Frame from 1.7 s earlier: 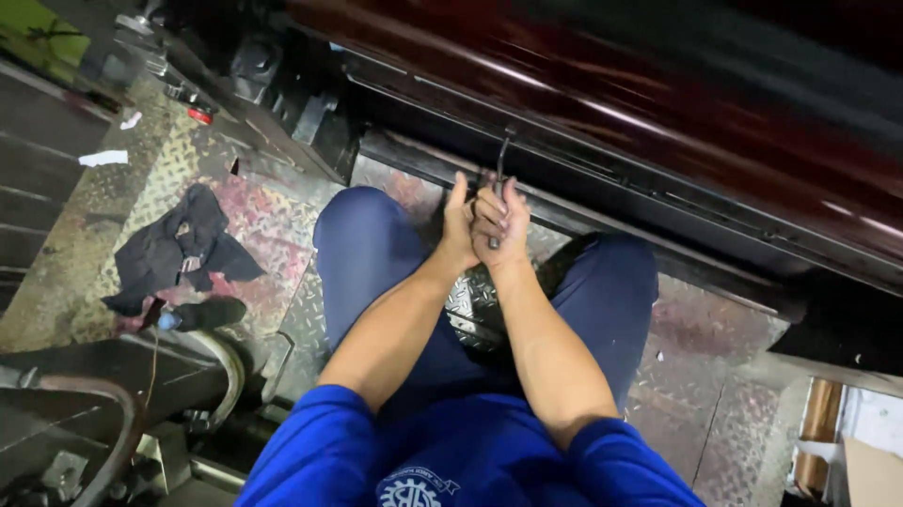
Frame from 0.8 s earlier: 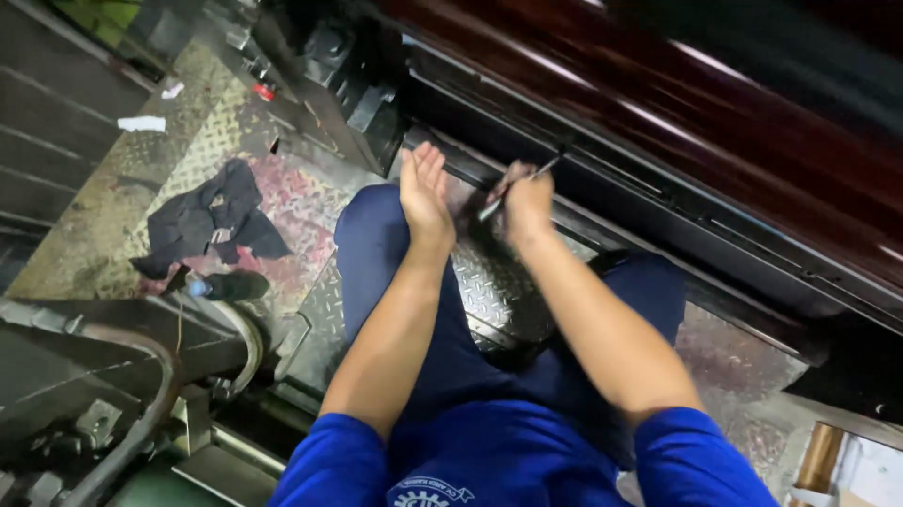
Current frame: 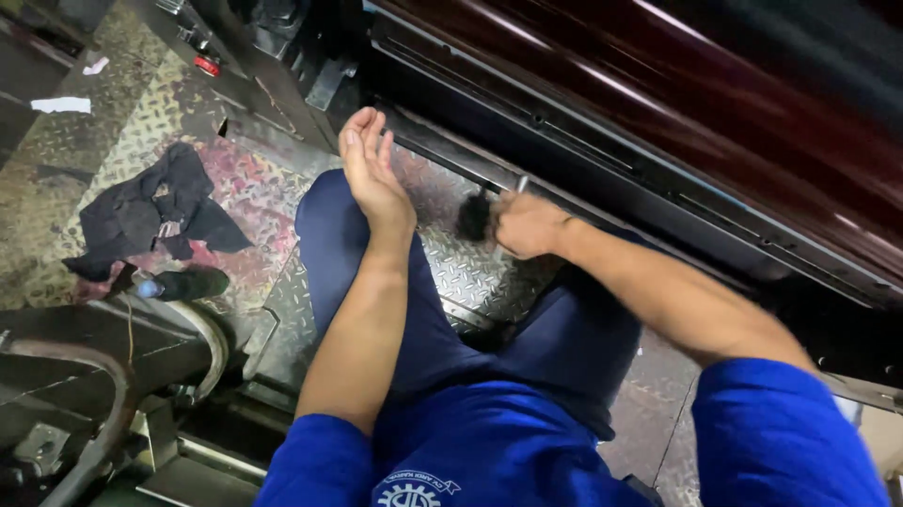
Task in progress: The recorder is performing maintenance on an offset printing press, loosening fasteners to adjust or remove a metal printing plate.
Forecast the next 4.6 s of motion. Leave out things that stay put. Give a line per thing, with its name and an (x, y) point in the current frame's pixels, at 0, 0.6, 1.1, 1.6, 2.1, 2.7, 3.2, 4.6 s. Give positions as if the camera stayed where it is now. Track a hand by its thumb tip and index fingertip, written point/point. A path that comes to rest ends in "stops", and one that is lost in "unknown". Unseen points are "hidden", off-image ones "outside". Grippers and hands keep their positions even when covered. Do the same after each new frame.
dark metal rod tool: (511, 211) (546, 202) (580, 307) (649, 283) (706, 298) (809, 358) (859, 365) (620, 233)
left hand: (347, 135)/(365, 109) (378, 131)/(398, 109) (389, 129)/(415, 115) (432, 133)/(453, 123) (461, 138)/(481, 136) (477, 149)/(490, 160) (487, 156)/(495, 167) (442, 154)/(463, 154)
right hand: (498, 236)/(506, 228) (545, 228)/(544, 221) (574, 317)/(580, 308) (657, 291)/(668, 288) (713, 293)/(701, 300) (821, 371)/(833, 344) (870, 370)/(880, 352) (608, 230)/(608, 206)

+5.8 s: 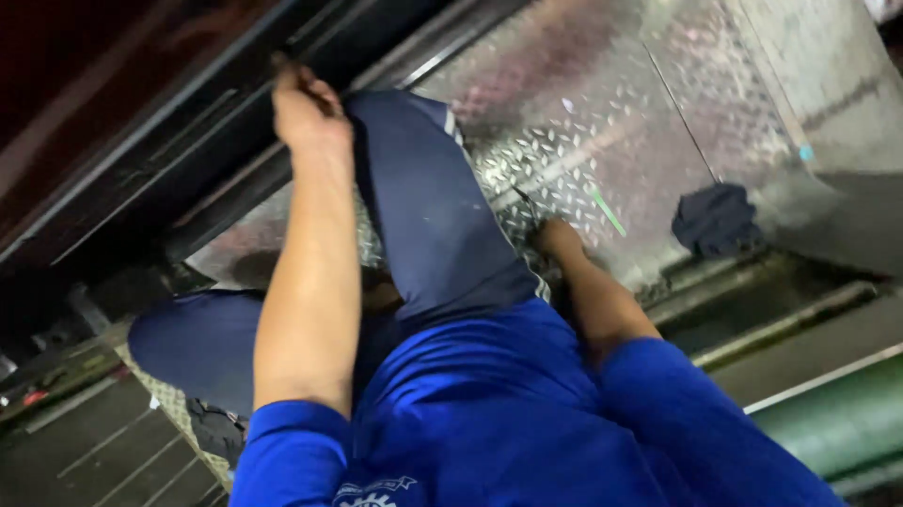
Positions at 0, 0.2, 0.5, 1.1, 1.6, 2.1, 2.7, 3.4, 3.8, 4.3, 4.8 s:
dark metal rod tool: (510, 229) (531, 231) (531, 231) (531, 231) (531, 231) (531, 231) (531, 231) hidden hidden hidden hidden
small green wrench: (605, 210) (605, 210) (605, 210) (603, 186) outside outside outside outside (335, 106) (302, 87) (289, 102)
left hand: (279, 55)/(297, 73) (267, 50)/(287, 70) (268, 56)/(286, 71) (234, 226)/(245, 221) (243, 241)/(255, 237) (243, 255)/(253, 248) (249, 254)/(261, 244) (241, 265)/(251, 252) (238, 264)/(247, 250) (221, 272)/(229, 257) (221, 265)/(228, 250)
right hand: (534, 237)/(544, 241) (546, 234)/(555, 230) (606, 221)/(624, 203) (603, 206)/(612, 200) outside outside outside outside (352, 115)/(343, 123) (307, 105)/(300, 119) (300, 124)/(294, 140)

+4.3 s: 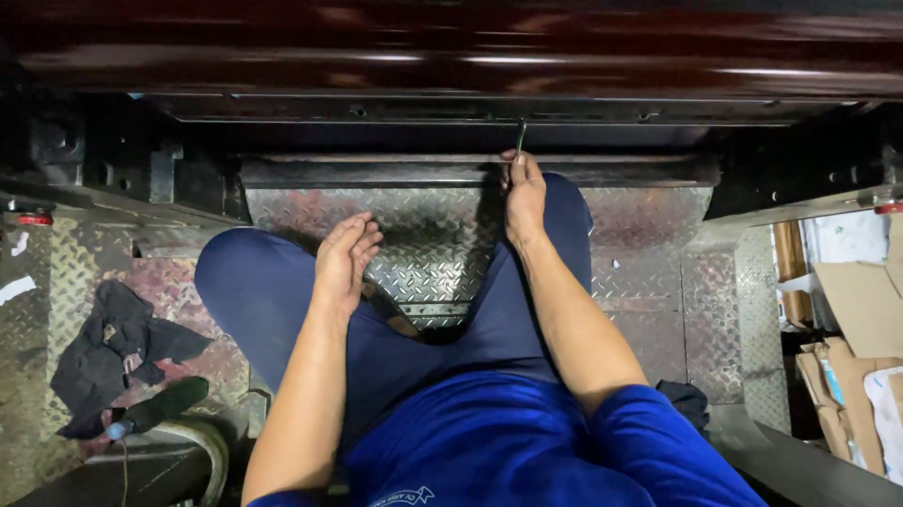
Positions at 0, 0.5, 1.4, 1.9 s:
small green wrench: (521, 141) (522, 146) (188, 152) (210, 144)
left hand: (357, 223)/(367, 215) (366, 218)/(376, 210) (205, 315)/(186, 296) (191, 307)/(175, 292)
right hand: (519, 154)/(503, 158) (522, 164)/(508, 170) (203, 159)/(192, 172) (210, 148)/(204, 160)

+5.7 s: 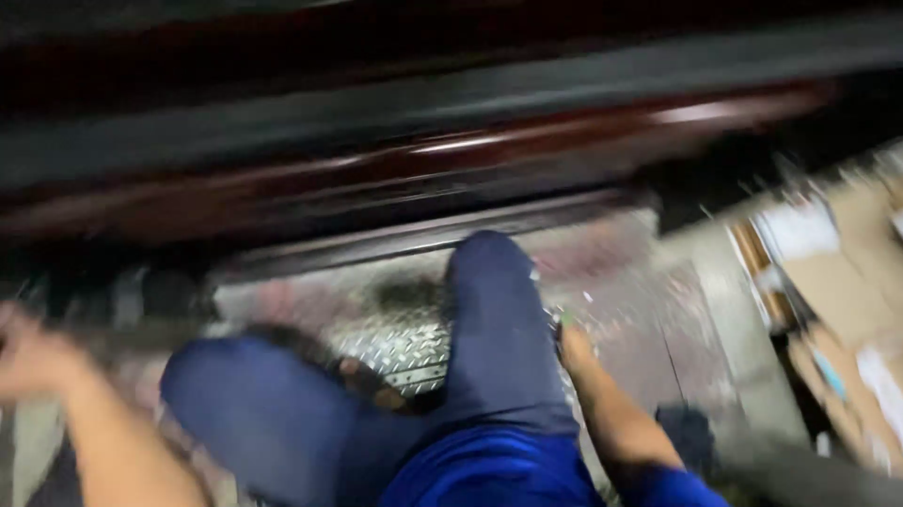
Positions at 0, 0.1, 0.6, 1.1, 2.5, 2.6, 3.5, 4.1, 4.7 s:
right hand: (555, 328)/(557, 331) (552, 351)/(558, 359) (567, 376)/(574, 373) (565, 371)/(569, 362) (493, 277)/(496, 262) (497, 278)/(499, 264) (508, 270)/(510, 259) (503, 269)/(503, 258) (511, 268)/(512, 257)

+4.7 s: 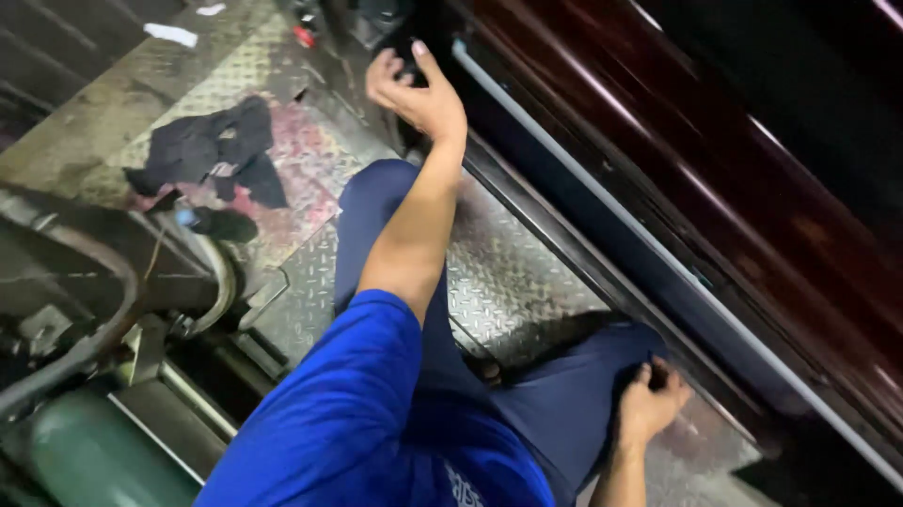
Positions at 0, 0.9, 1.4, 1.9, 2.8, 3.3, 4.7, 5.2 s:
thin light-grey metal printing plate: (680, 270) (680, 270) (680, 270) (680, 270) (694, 267) (693, 268) (655, 261) (663, 271)
left hand: (417, 47)/(385, 50) (363, 10)/(272, 18) (427, 58)/(417, 48) (449, 44)/(443, 42) (444, 41)/(438, 42) (443, 44)/(442, 41) (408, 30)/(413, 23) (417, 54)/(432, 33)
right hand: (642, 365)/(652, 359) (637, 351)/(644, 344) (644, 361)/(652, 354) (644, 367)/(655, 362) (652, 370)/(660, 364) (652, 372)/(660, 367) (880, 492)/outside outside/(900, 500)

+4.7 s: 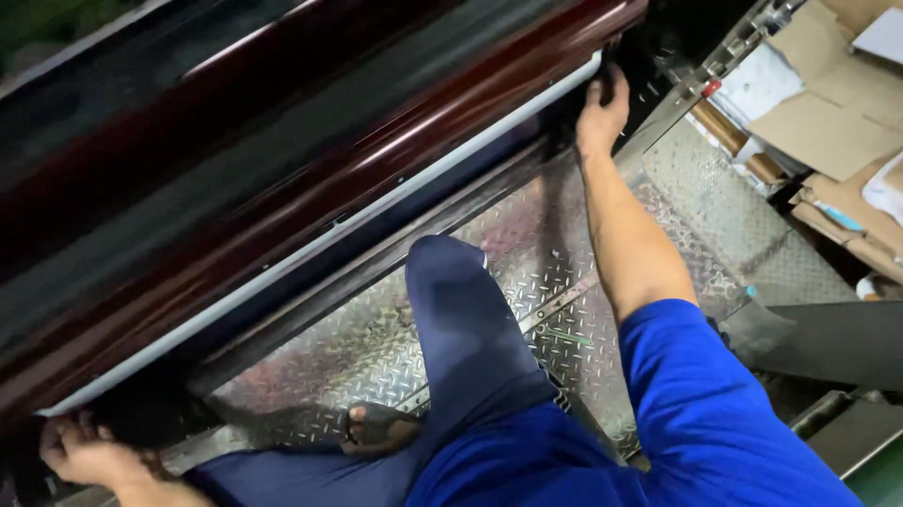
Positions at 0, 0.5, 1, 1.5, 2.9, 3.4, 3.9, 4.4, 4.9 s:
dark metal rod tool: (550, 375) (550, 375) (550, 375) hidden (556, 285) (296, 387) (160, 438) (129, 455) (274, 407)
thin light-grey metal printing plate: (346, 230) (348, 233) (346, 233) (338, 233) (342, 230) (324, 247) (308, 265) (312, 262) (291, 283)
left hand: (53, 426)/(50, 418) (57, 441)/(50, 414) (58, 433)/(49, 414) (15, 441)/(27, 415) (30, 440)/(35, 425) (42, 425)/(56, 422) (33, 433)/(54, 421) (37, 428)/(59, 415) (41, 455)/(54, 439)
right hand: (597, 83)/(612, 63) (600, 68)/(603, 71) (601, 61)/(603, 74) (578, 179)/(586, 164) (549, 292)/(557, 284) (346, 328)/(332, 327) (243, 378)/(230, 379) (218, 386)/(197, 395) (329, 385)/(319, 389)

